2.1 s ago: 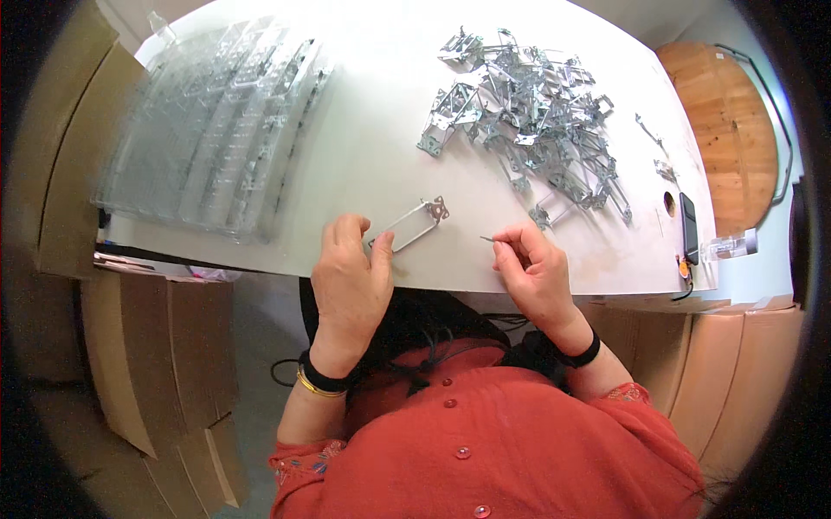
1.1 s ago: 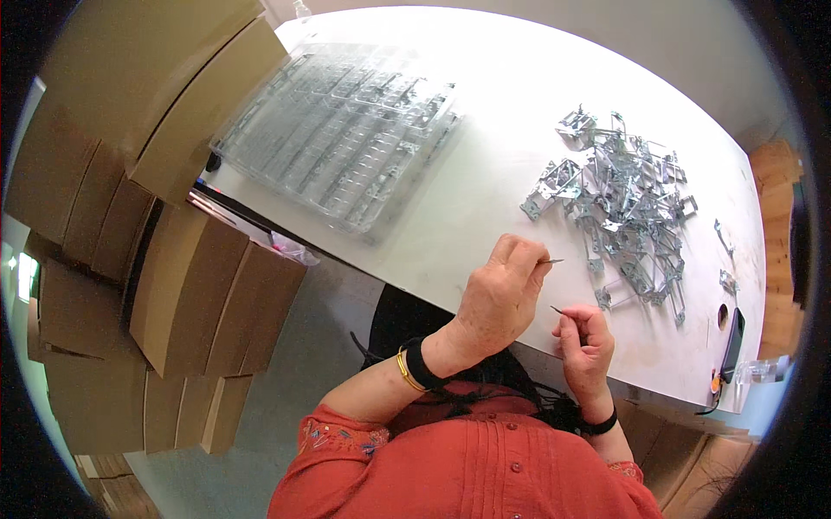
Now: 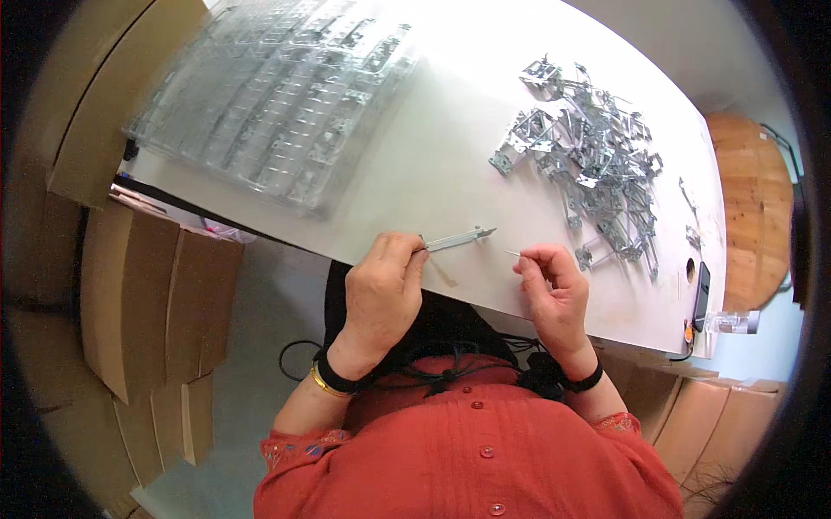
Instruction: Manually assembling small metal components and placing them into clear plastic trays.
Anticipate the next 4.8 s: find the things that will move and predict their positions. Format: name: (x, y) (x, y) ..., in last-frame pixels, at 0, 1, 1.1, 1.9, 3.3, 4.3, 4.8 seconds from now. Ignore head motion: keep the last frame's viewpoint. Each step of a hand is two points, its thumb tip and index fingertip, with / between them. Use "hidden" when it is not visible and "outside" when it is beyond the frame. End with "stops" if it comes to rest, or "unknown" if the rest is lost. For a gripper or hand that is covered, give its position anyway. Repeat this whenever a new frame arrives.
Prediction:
rectangular metal mounting bracket: (454, 240) (457, 246) (456, 246) (459, 245) (461, 243) (462, 258) (453, 251)
thin metal pin tool: (513, 253) (504, 231) (502, 231) (502, 233) (501, 236) (508, 242) (496, 241)
left hand: (421, 251)/(417, 244) (432, 259)/(422, 261) (430, 258)/(421, 261) (433, 257)/(424, 259) (431, 253)/(422, 255) (437, 267)/(428, 273) (429, 256)/(422, 266)
right hand: (524, 262)/(525, 257) (517, 243)/(520, 238) (516, 244)/(519, 239) (512, 244)/(514, 238) (511, 251)/(510, 239) (519, 258)/(521, 251) (510, 252)/(510, 249)

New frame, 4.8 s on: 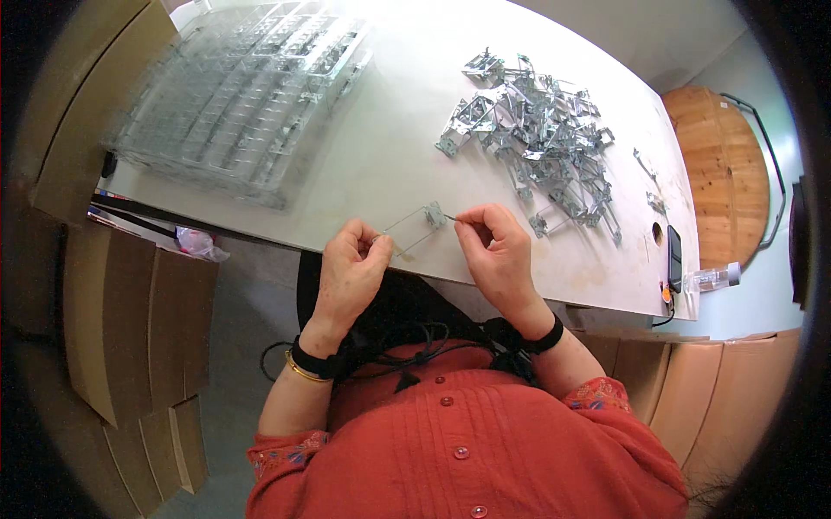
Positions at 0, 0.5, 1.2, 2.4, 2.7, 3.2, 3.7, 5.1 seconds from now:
rectangular metal mounting bracket: (409, 231) (412, 233) (415, 234) (418, 234) (417, 234) (416, 235) (418, 233) (393, 208)
thin metal pin tool: (449, 217) (444, 217) (454, 218) (452, 224) (447, 226) (450, 227) (452, 222) (466, 222)
left hand: (386, 237)/(381, 249) (392, 241)/(383, 251) (396, 242)/(387, 254) (398, 246)/(386, 257) (399, 249)/(388, 258) (398, 248)/(387, 258) (398, 246)/(387, 257) (374, 230)/(366, 235)
right hand: (463, 226)/(464, 223) (458, 224)/(458, 220) (466, 226)/(466, 222) (464, 228)/(465, 226) (461, 229)/(462, 227) (463, 231)/(463, 230) (466, 228)/(465, 225) (480, 231)/(480, 227)

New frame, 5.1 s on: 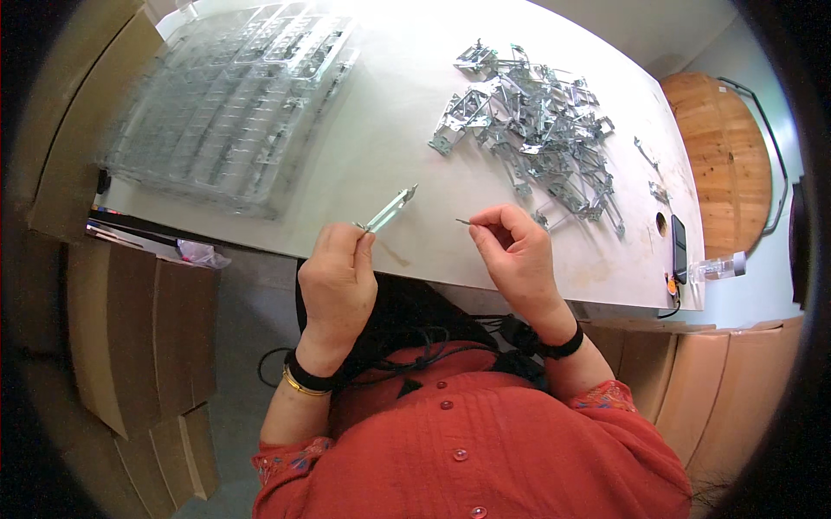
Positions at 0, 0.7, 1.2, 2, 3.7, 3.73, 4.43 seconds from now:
rectangular metal mounting bracket: (387, 211) (405, 223) (409, 222) (399, 218) (127, 121) stops
thin metal pin tool: (464, 222) (499, 231) (490, 246) (479, 219) (470, 211) stops
left hand: (369, 236)/(360, 241) (382, 257)/(372, 252) (397, 243)/(386, 239) (393, 239)/(382, 235) (123, 144)/(119, 145) (123, 144)/(119, 145) (126, 150)/(125, 153)
right hand: (478, 231)/(478, 226) (512, 239)/(514, 235) (502, 252)/(505, 248) (489, 225)/(491, 222) (480, 218)/(483, 215) stops

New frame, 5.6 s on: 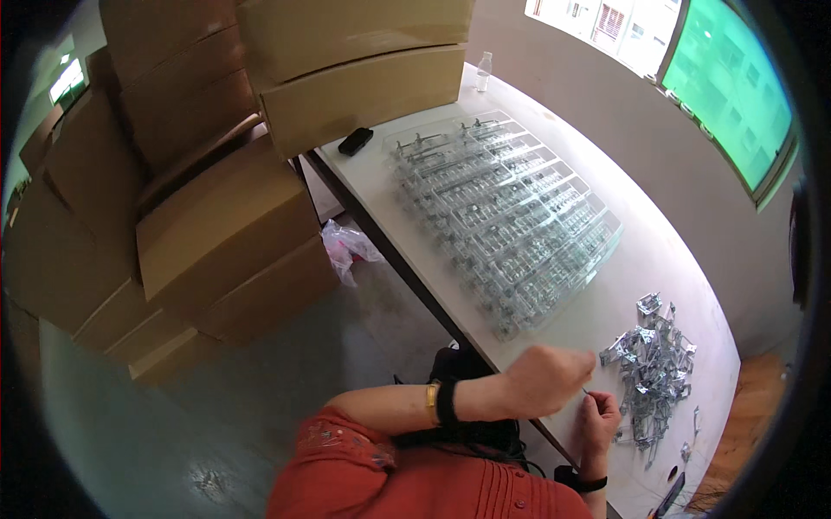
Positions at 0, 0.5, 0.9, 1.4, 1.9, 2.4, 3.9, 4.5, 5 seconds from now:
thin metal pin tool: (586, 392) (583, 390) (583, 389) (577, 394) (570, 400) (570, 401) (569, 393) (577, 389) (569, 389)
left hand: (584, 379)/(580, 373) (580, 371)/(575, 366) (573, 380)/(574, 370) (565, 392)/(569, 385) (565, 398)/(565, 392) (563, 394)/(563, 391) (563, 397)/(566, 388) (566, 389)/(563, 385) (565, 388)/(563, 383)
right hand: (588, 399)/(589, 396) (586, 397)/(586, 395) (587, 396)/(588, 395) (580, 403)/(581, 401) (574, 407)/(576, 405) (571, 407)/(575, 404) (575, 401)/(576, 401) stops

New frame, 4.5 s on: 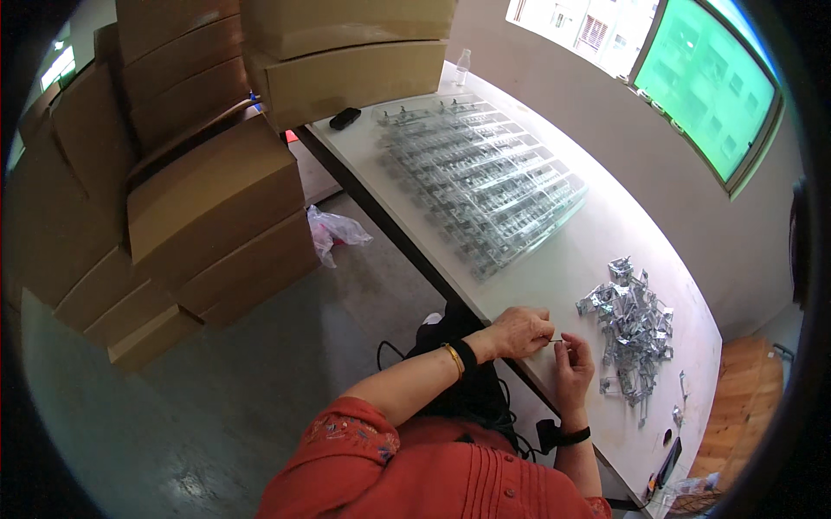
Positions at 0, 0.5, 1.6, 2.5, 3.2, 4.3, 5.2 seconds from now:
thin metal pin tool: (557, 341) (549, 343) (576, 420) (573, 422) (572, 422) (572, 415) (563, 391)
rectangular metal mounting bracket: hidden hidden (589, 302) (597, 294) (623, 292) (544, 338) (533, 342)
left hand: (546, 341)/(542, 338) (545, 341)/(542, 337) (574, 318)/(569, 305) (592, 298)/(586, 296) (615, 299)/(610, 302) (534, 343)/(531, 341) (519, 350)/(517, 334)
right hand: (558, 346)/(560, 340) (555, 349)/(557, 349) (577, 428)/(580, 427) (574, 430)/(580, 427) (574, 430)/(579, 427) (574, 423)/(579, 421) (566, 400)/(569, 397)

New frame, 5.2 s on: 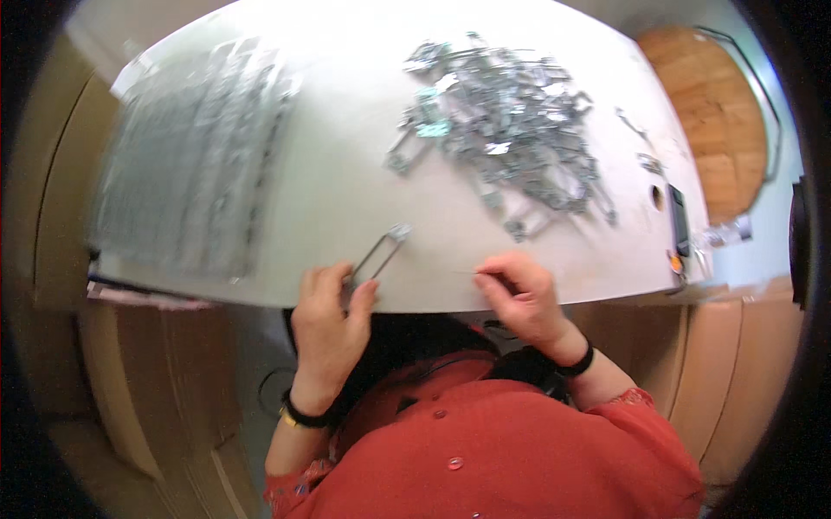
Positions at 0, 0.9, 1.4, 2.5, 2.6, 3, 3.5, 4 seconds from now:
thin metal pin tool: (469, 272) (462, 270) (460, 266) (431, 238) (430, 235) (422, 230) stops
rectangular metal mounting bracket: (377, 258) (382, 247) (382, 250) (389, 263) stops
left hand: (367, 285)/(349, 272) (370, 274)/(364, 262) (375, 273)/(368, 269) (384, 291)/(368, 262) stops
right hand: (481, 281)/(483, 273) (477, 280)/(478, 273) (476, 275)/(477, 268) (448, 247)/(447, 240) (447, 243)/(447, 235) (439, 239)/(439, 231) stops

